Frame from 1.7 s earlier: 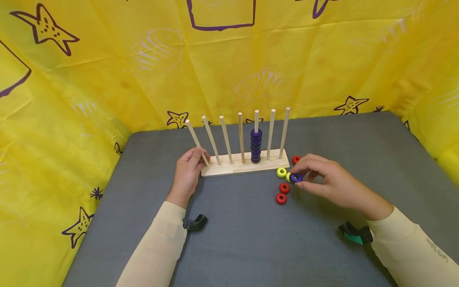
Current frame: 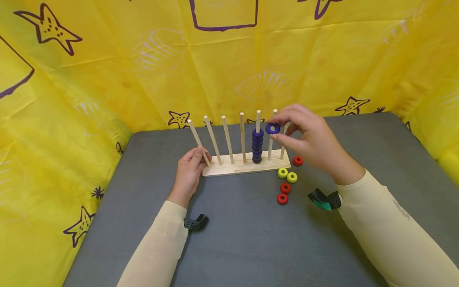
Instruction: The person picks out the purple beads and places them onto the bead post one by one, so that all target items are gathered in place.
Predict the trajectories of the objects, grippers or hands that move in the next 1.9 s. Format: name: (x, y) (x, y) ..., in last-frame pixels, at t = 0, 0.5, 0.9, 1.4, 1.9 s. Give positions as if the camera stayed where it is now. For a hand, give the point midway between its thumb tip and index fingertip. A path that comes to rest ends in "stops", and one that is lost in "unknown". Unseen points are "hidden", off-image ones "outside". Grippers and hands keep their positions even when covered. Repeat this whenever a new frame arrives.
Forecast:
purple ring bead: (273, 128) (262, 116) (260, 112) (259, 111) (258, 128)
right hand: (270, 131) (259, 117) (256, 113) stops

